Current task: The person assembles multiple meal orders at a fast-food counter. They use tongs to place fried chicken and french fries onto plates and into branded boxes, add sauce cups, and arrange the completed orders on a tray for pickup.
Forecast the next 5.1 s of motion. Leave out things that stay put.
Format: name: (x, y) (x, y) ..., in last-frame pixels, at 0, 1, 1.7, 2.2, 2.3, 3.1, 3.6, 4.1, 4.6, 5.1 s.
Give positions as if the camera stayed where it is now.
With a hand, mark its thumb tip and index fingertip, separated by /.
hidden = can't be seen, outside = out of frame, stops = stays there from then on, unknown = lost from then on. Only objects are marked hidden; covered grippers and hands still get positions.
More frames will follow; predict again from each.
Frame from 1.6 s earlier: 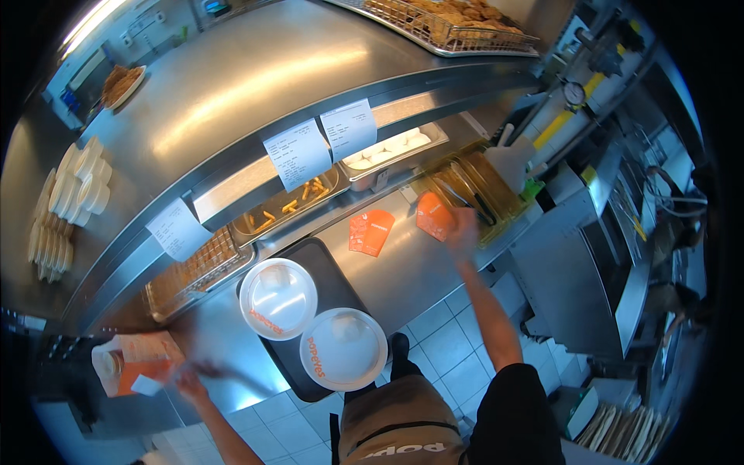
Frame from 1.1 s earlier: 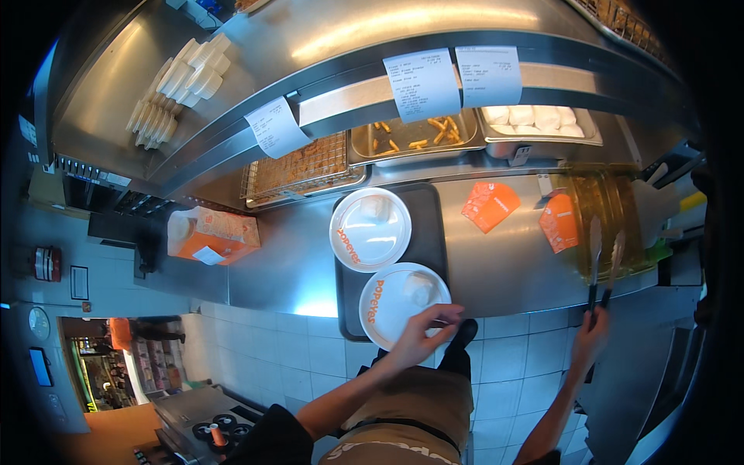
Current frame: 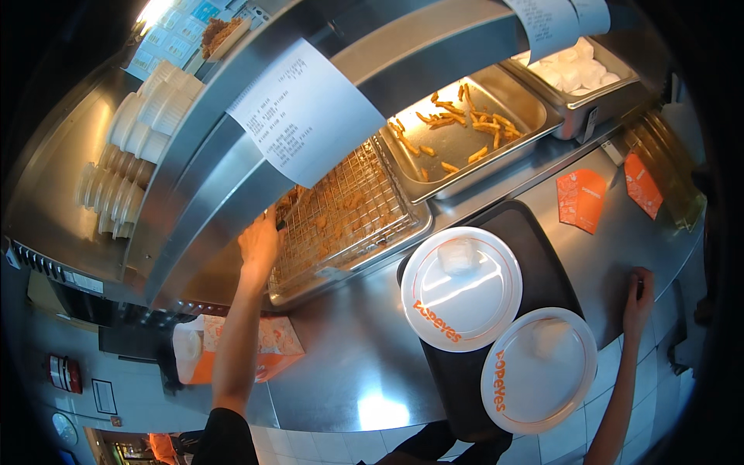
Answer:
metal tongs with black handles: (280, 212) (394, 301) (311, 258) (264, 232) (283, 225) (375, 443) (678, 338) (678, 188) (520, 365) (441, 191)
elongated fried chicken piece: hidden hidden hidden hidden (332, 187) (519, 379) stops
stainless steel fry pan: (465, 130) (465, 130) (465, 130) (465, 130) (465, 130) (465, 130) (465, 130) (465, 130) (465, 130) (495, 146)
left hand: (288, 235)/(273, 204) (363, 318)/(387, 292) (287, 193)/(287, 166) (278, 221)/(277, 209) (284, 252)/(281, 224) (379, 463)/(362, 448) (470, 408)/(462, 395) (484, 398)/(478, 394) (574, 370)/(536, 372) (439, 240)/(394, 206)
right hand: (637, 277)/(636, 273) (627, 277)/(628, 272) (632, 280)/(632, 278) (633, 282)/(633, 278) (631, 281)/(631, 278) (594, 450)/(605, 434) (665, 383)/(686, 353) (689, 220)/(692, 199) (598, 227)/(598, 235) (514, 164)/(515, 165)

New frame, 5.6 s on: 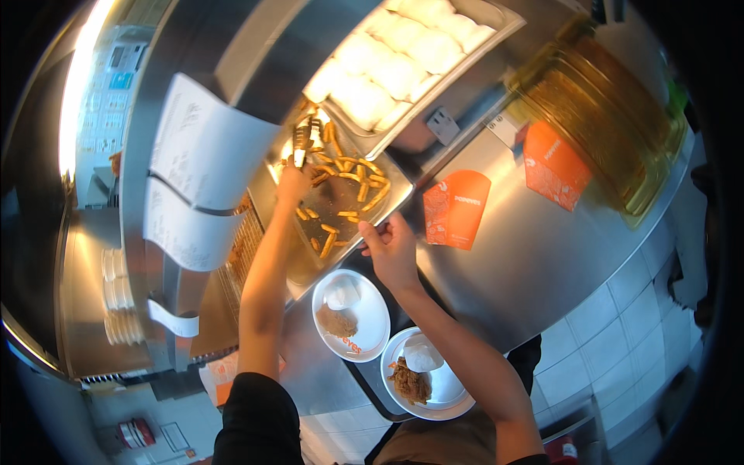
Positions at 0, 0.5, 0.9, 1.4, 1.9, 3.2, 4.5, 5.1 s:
metal tongs with black handles: (302, 145) (303, 197) (307, 257) (299, 247) (270, 274) hidden hidden hidden
white plastic fry scoop: (635, 46) (635, 46) (635, 46) (635, 46) (635, 46) (673, 135) (328, 162) (336, 223)
bunch of french fries: (343, 180) (376, 191) (380, 206) (374, 194) stops
stainless steel fry pan: (335, 195) (322, 223) (324, 230) (330, 221) (328, 227) (328, 227) (302, 242) (283, 245)
left hand: (310, 166)/(292, 161) (299, 219)/(285, 203) (305, 283)/(298, 259) (303, 258)/(292, 236) (300, 284)/(276, 259) (355, 275)/(355, 271) (316, 273)/(319, 264) (310, 275)/(313, 266)
right hand: (362, 223)/(367, 220) (374, 222)/(381, 217) (376, 219)/(383, 214) (372, 222)/(379, 219) (401, 255)/(409, 246) unknown

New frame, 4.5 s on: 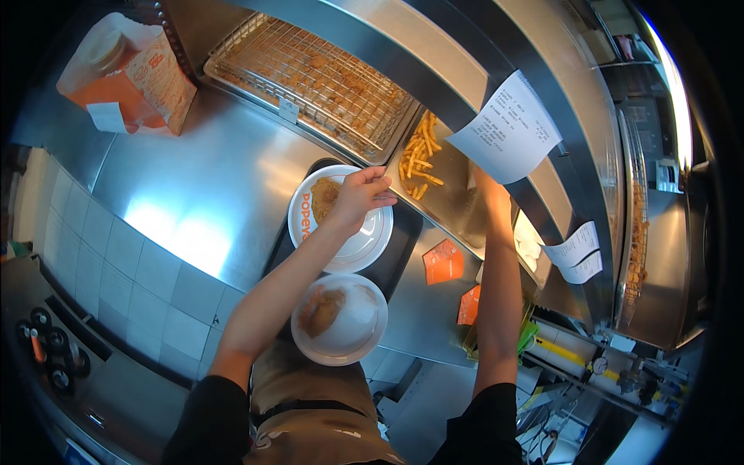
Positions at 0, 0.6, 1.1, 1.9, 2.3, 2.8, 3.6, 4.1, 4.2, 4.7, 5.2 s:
elongated fried chicken piece: (321, 312) (321, 312) (321, 312) (321, 312) (321, 312) (321, 312) (321, 312) (310, 320) (305, 326) (289, 337) (307, 310)
white Popeyes plate: (339, 319) (339, 319) (339, 319) (339, 319) (339, 319) (339, 319) (339, 319) (330, 319) (325, 320) (302, 327) (321, 296)
white plastic fry scoop: (477, 174) (452, 202) (456, 184) (476, 111) (480, 104) (484, 109) (439, 157) (428, 238) (424, 251) (392, 258) (400, 239)
bunch of french fries: (418, 157) (418, 157) (443, 124) (484, 85) (491, 83) (498, 91) (453, 131) (439, 211) (433, 222) (401, 224) (398, 217)
stainless steel fry pan: (448, 186) (453, 173) (456, 152) (448, 156) (447, 151) (451, 159) (460, 181) stops
left hand: (387, 176)/(391, 173) (385, 171)/(389, 168) (404, 178)/(397, 167) (408, 182)/(397, 171) (409, 180)/(400, 173) (408, 177)/(397, 168) (284, 279)/(282, 272) (293, 308)/(292, 291) (288, 317)/(289, 297) (269, 341)/(267, 316) (288, 320)/(281, 290)
right hand: (486, 154)/(486, 149) (490, 228)/(487, 220) (486, 205)/(488, 185) (489, 124)/(494, 117) (488, 118)/(496, 116) (496, 126)/(500, 124) (475, 170)/(486, 164) (452, 273)/(466, 269) (443, 285)/(458, 281) (409, 297)/(425, 292) (410, 285)/(430, 281)

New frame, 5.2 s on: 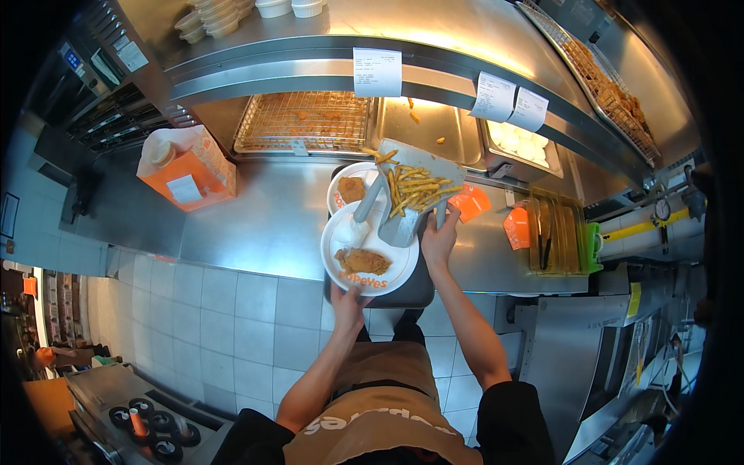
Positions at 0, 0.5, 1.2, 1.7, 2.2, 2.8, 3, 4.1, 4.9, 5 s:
metal tongs with black handles: (544, 239) (544, 239) (544, 239) (544, 239) (544, 239) (544, 239) (544, 239) (540, 226) (440, 301) (412, 321)
elongated fried chicken piece: (363, 262) (368, 245) (367, 247) (362, 250) (360, 252) (346, 286) (345, 290) (375, 272) stops
white Popeyes plate: (370, 249) (374, 234) (375, 236) (374, 239) (375, 240) (371, 274) (368, 282) (396, 274) stops
white plastic fry scoop: (410, 189) (417, 175) (425, 165) (416, 162) (415, 151) (503, 246) (536, 286) (588, 232) stops
bunch of french fries: (415, 188) (417, 180) (399, 213) (391, 231) (393, 235) (383, 275) (380, 285) (410, 276) stops
left hand: (358, 288)/(346, 269) (364, 274)/(352, 254) (359, 274)/(350, 254) (353, 275)/(347, 254) (348, 274)/(344, 254) (335, 300)/(336, 282) (330, 303)/(336, 282) (547, 242)/(541, 234) (444, 329)/(428, 317) (411, 348)/(388, 334)
right hand: (433, 216)/(447, 206) (435, 203)/(450, 194) (437, 199)/(452, 192) (436, 192)/(450, 185) (437, 177)/(450, 172) (519, 274)/(525, 269) (546, 310)/(549, 306) (604, 252)/(608, 255) (549, 286)/(550, 277) (527, 282)/(526, 274)

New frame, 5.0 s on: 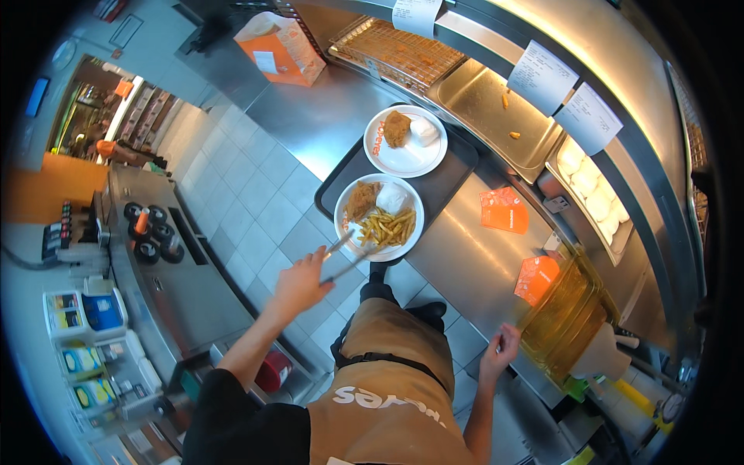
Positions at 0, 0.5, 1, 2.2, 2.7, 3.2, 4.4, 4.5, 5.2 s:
metal tongs with black handles: (345, 256) (327, 245) (379, 226) (560, 313) stops
small white sauce cup: hidden hidden hidden outside outside (329, 119) (339, 197) stops
long white order ticket: (542, 78) (542, 78) (542, 78) (542, 78) (542, 78) (545, 84) (347, 150) (355, 149) (368, 140)
left hand: (335, 282)/(327, 254) (301, 257)/(311, 231) (353, 255)/(362, 218) outside outside (331, 138)/(333, 93) (347, 155)/(351, 143) (353, 155)/(355, 144) (314, 152)/(317, 140)
right hand: (499, 335)/(504, 326) (435, 296)/(437, 289) (357, 286)/(388, 259) (473, 277)/(483, 270) (441, 156)/(454, 150) (548, 122)/(554, 133) (396, 191)/(410, 183) (438, 208)/(452, 203) (572, 164)/(586, 173)

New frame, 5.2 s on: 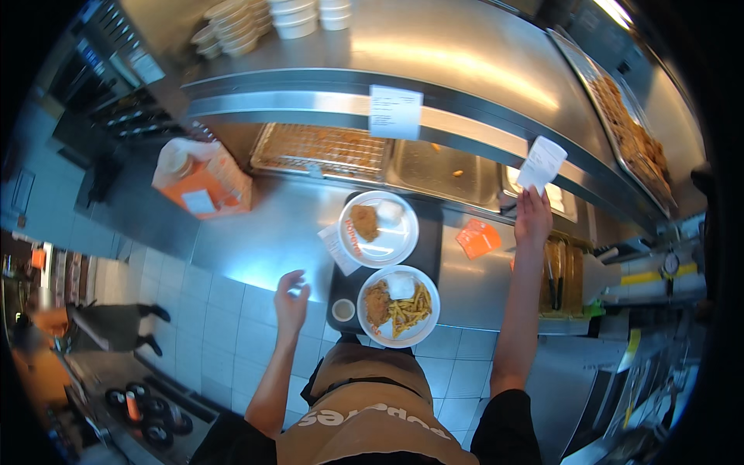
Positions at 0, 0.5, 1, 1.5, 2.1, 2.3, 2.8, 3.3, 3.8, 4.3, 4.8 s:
rounded fried chicken piece: (364, 222) (364, 222) (364, 222) (364, 222) (314, 223) (297, 219) (271, 216) (222, 210) (171, 226) stops
elongated fried chicken piece: (377, 303) (377, 303) (377, 303) (377, 303) (316, 303) (298, 299) (271, 294) hidden hidden hidden hidden
white Popeyes plate: (398, 306) (398, 306) (398, 306) (398, 306) (338, 307) (319, 304) (286, 298) (229, 285) (187, 290) stops
bunch of french fries: (410, 310) (410, 310) (410, 310) (410, 310) (341, 315) (314, 311) (262, 299) (191, 280) (94, 227) stops
small white sauce cup: (343, 310) (343, 310) (343, 310) (343, 310) (288, 302) (272, 298) (255, 294) (205, 281) (153, 284) (153, 284) hidden
long white order ticket: (339, 248) (339, 248) (339, 248) (339, 248) (284, 240) (268, 236) (246, 239) (191, 222) hidden hidden hidden
short white order ticket: (541, 164) (326, 279) (332, 270) (344, 266) (293, 262) (279, 258) (257, 256) (196, 241) hidden hidden hidden
black serving tray: (386, 266) (386, 266) (386, 266) (384, 264) (331, 268) (314, 264) (287, 258) (235, 249) (169, 261) (169, 261) hidden
orange and white paper bag: (201, 179) (201, 179) (201, 179) (201, 179) (201, 179) (201, 179) (177, 179) (154, 172) (141, 173) (131, 159) (154, 161)
left hand: (308, 287)/(303, 273) (324, 285)/(318, 275) (330, 275)/(329, 281) (321, 288)/(309, 280) (254, 243)/(251, 233) (271, 203)/(259, 193) (252, 197)/(244, 190) (213, 186)/(211, 177) (155, 202)/(155, 198) (150, 159)/(152, 158) (158, 169)/(162, 165)
right hand: (530, 189)/(538, 186) (396, 295)/(405, 274) (439, 274)/(441, 272) (435, 272)/(441, 269) (383, 272)/(390, 269) (369, 277)/(377, 273) (341, 274)/(347, 270) (277, 265)/(283, 261) (213, 225)/(216, 217) (178, 154)/(180, 147) (194, 179)/(199, 175)

